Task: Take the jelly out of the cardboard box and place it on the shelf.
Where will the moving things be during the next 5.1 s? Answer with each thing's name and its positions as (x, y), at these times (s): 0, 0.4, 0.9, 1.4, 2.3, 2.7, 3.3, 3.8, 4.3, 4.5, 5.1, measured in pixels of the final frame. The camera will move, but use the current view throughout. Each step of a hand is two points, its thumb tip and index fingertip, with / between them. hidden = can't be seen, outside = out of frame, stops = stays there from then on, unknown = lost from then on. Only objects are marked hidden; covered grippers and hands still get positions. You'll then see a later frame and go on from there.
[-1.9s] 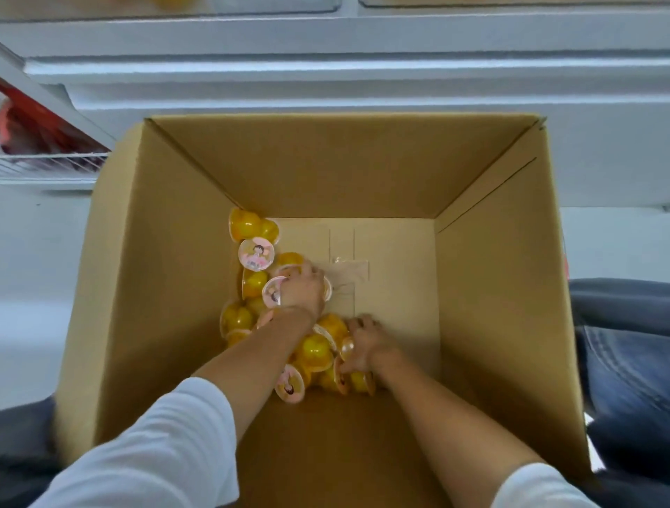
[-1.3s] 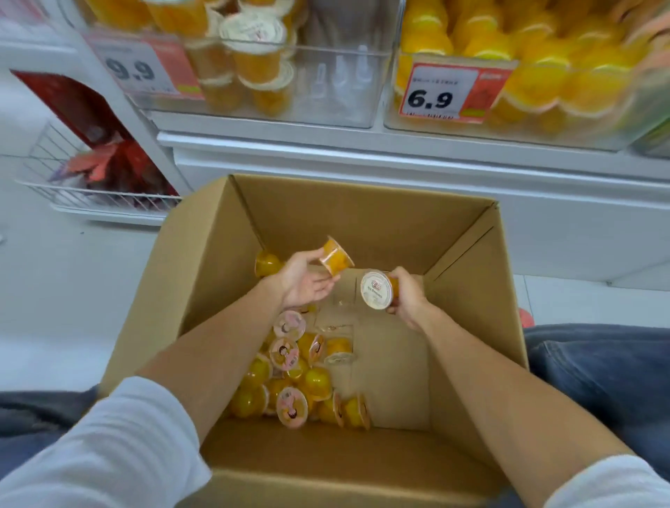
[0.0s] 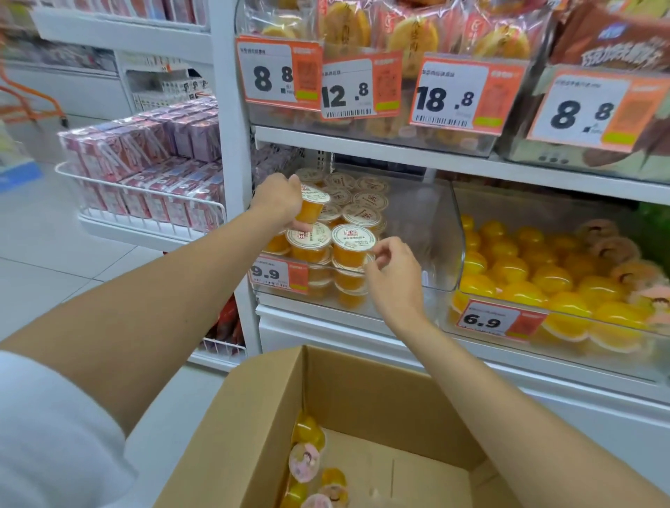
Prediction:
white-lidded orange jelly cup: (311, 203) (321, 176) (325, 175) (312, 165) stops
white-lidded orange jelly cup: outside outside outside outside outside outside outside (406, 494) (392, 312) (375, 231) (347, 175)
pink-lidded yellow jelly cup: hidden hidden hidden hidden hidden hidden hidden (373, 498) (343, 302) (322, 219) (311, 194)
left hand: (291, 176)/(284, 182) (295, 167)/(293, 167) (338, 175)/(328, 161) (307, 165)/(304, 153) (316, 234)/(314, 234) (345, 429)/(341, 434) outside (355, 489)/(358, 491) (327, 283)/(335, 273) (304, 211)/(317, 201) (300, 174)/(295, 190)
right hand: (375, 263)/(372, 254) (391, 252)/(385, 252) (385, 256)/(383, 262) (387, 257)/(383, 264) (398, 279)/(392, 274) (399, 436)/(392, 427) outside (411, 486)/(406, 491) (404, 299)/(399, 309) (392, 225)/(382, 235) (339, 166)/(361, 168)

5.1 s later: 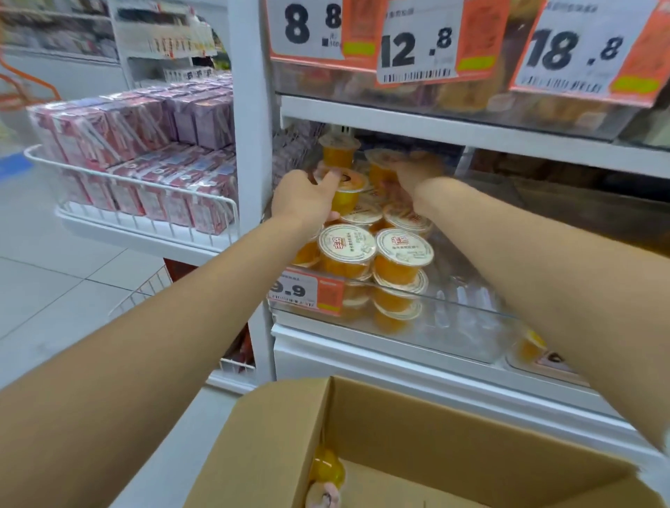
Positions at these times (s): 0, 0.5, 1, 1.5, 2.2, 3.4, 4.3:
pink-lidded yellow jelly cup: (347, 189) (345, 187) (559, 249) (629, 243) (543, 203) stops
left hand: (332, 164)/(323, 184) (330, 168)/(327, 186) (534, 207)/(531, 235) (551, 222)/(528, 227) (406, 183)/(400, 156) (462, 346)/(463, 356) outside/(340, 485)
right hand: (377, 155)/(400, 159) (403, 177)/(395, 165) (563, 230)/(540, 232) (631, 247)/(654, 236) (532, 202)/(542, 194) (542, 384)/(542, 381) outside

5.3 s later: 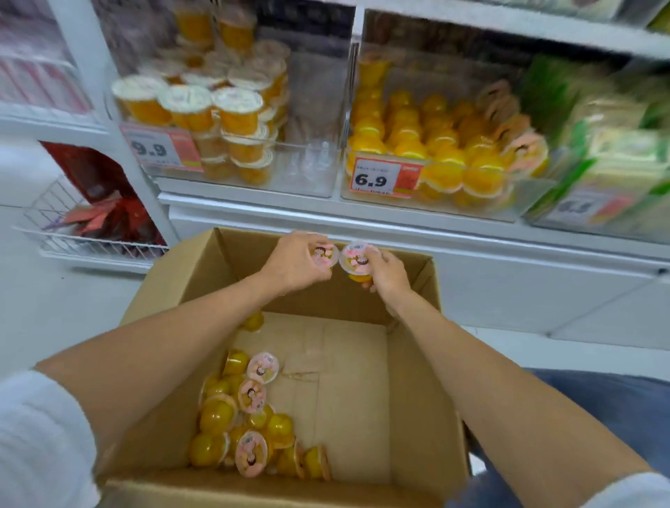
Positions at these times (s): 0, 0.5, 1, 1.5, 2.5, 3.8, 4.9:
pink-lidded yellow jelly cup: (323, 255) (439, 86) (418, 65) (411, 67) stops
pink-lidded yellow jelly cup: (358, 261) (473, 101) (460, 77) (445, 75) stops
pink-lidded yellow jelly cup: hidden hidden hidden hidden hidden (285, 305) (389, 77)
pink-lidded yellow jelly cup: hidden hidden hidden hidden hidden (322, 312) (503, 87)
left hand: (329, 277)/(329, 246) (441, 108)/(440, 79) (422, 79)/(424, 72) (407, 76)/(423, 58) (307, 271)/(307, 268) (293, 322)/(292, 301) (406, 89)/(389, 91)
right hand: (368, 253)/(362, 263) (462, 99)/(481, 92) (454, 64)/(459, 73) (448, 81)/(455, 67) (354, 288)/(347, 286) (323, 306)/(314, 314) (507, 81)/(516, 84)

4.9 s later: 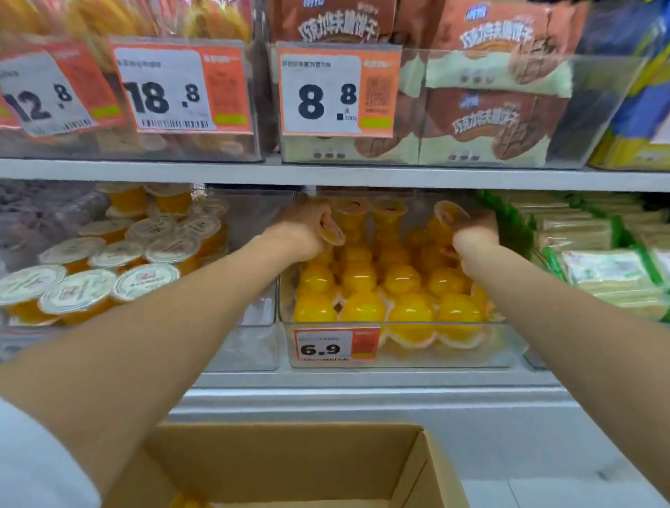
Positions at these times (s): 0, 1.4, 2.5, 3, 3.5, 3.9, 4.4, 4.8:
pink-lidded yellow jelly cup: (328, 229) (320, 226) hidden hidden hidden hidden (310, 224) (310, 224)
pink-lidded yellow jelly cup: (449, 220) (424, 214) hidden hidden hidden hidden (427, 210) (427, 210)
pink-lidded yellow jelly cup: hidden hidden outside outside (256, 468) (330, 307) (367, 225) (360, 226)
pink-lidded yellow jelly cup: hidden hidden outside outside (301, 492) (383, 342) (411, 232) (405, 231)
left hand: (347, 239)/(331, 241) (330, 250)/(315, 227) outside outside (268, 467)/(260, 450) (339, 305)/(312, 301) (355, 214)/(337, 202) (362, 207)/(356, 215)
right hand: (452, 217)/(462, 215) (420, 246)/(419, 221) outside outside (313, 463)/(308, 462) (398, 307)/(388, 328) (435, 233)/(428, 234) (394, 225)/(411, 214)

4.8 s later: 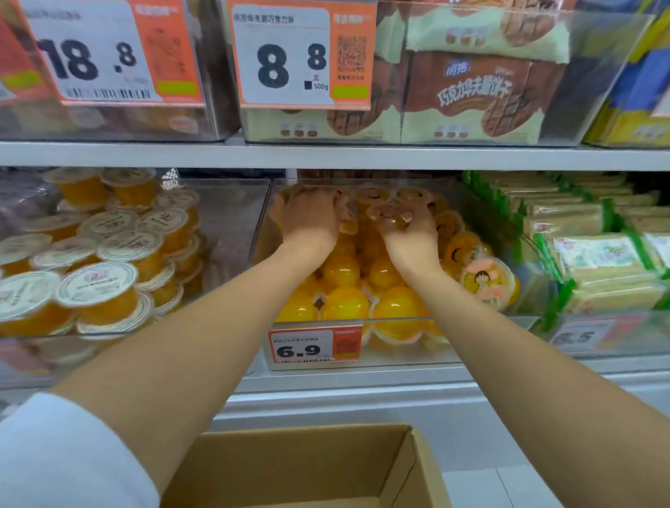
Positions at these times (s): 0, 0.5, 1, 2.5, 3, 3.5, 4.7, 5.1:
pink-lidded yellow jelly cup: hidden hidden hidden outside (227, 506) (311, 272) (297, 244) (296, 246)
pink-lidded yellow jelly cup: hidden hidden hidden outside outside (420, 260) (422, 218) (425, 214)
left hand: (343, 194)/(337, 203) (356, 229)/(335, 194) (348, 231)/(333, 195) outside (219, 464)/(251, 497) (311, 279)/(302, 266) (308, 250)/(281, 228) (299, 262)/(284, 251)
right hand: (378, 213)/(396, 201) (377, 229)/(390, 215) (374, 231)/(386, 213) outside (298, 463)/(305, 490) (396, 278)/(428, 227) (438, 237)/(421, 210) (405, 256)/(397, 239)

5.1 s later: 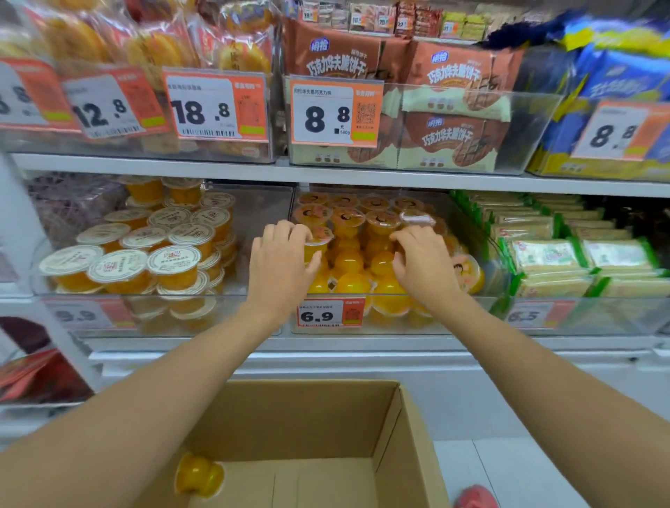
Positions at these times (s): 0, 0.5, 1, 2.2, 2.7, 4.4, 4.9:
pink-lidded yellow jelly cup: outside outside outside (360, 258) (361, 245) hidden hidden
pink-lidded yellow jelly cup: outside outside outside (400, 245) (400, 241) hidden hidden
left hand: (320, 253)/(308, 244) outside outside (341, 240)/(344, 243) (351, 226)/(359, 225) outside outside
right hand: (399, 252)/(393, 239) outside/(272, 490) outside (407, 237)/(415, 219) (392, 234)/(408, 227) outside outside

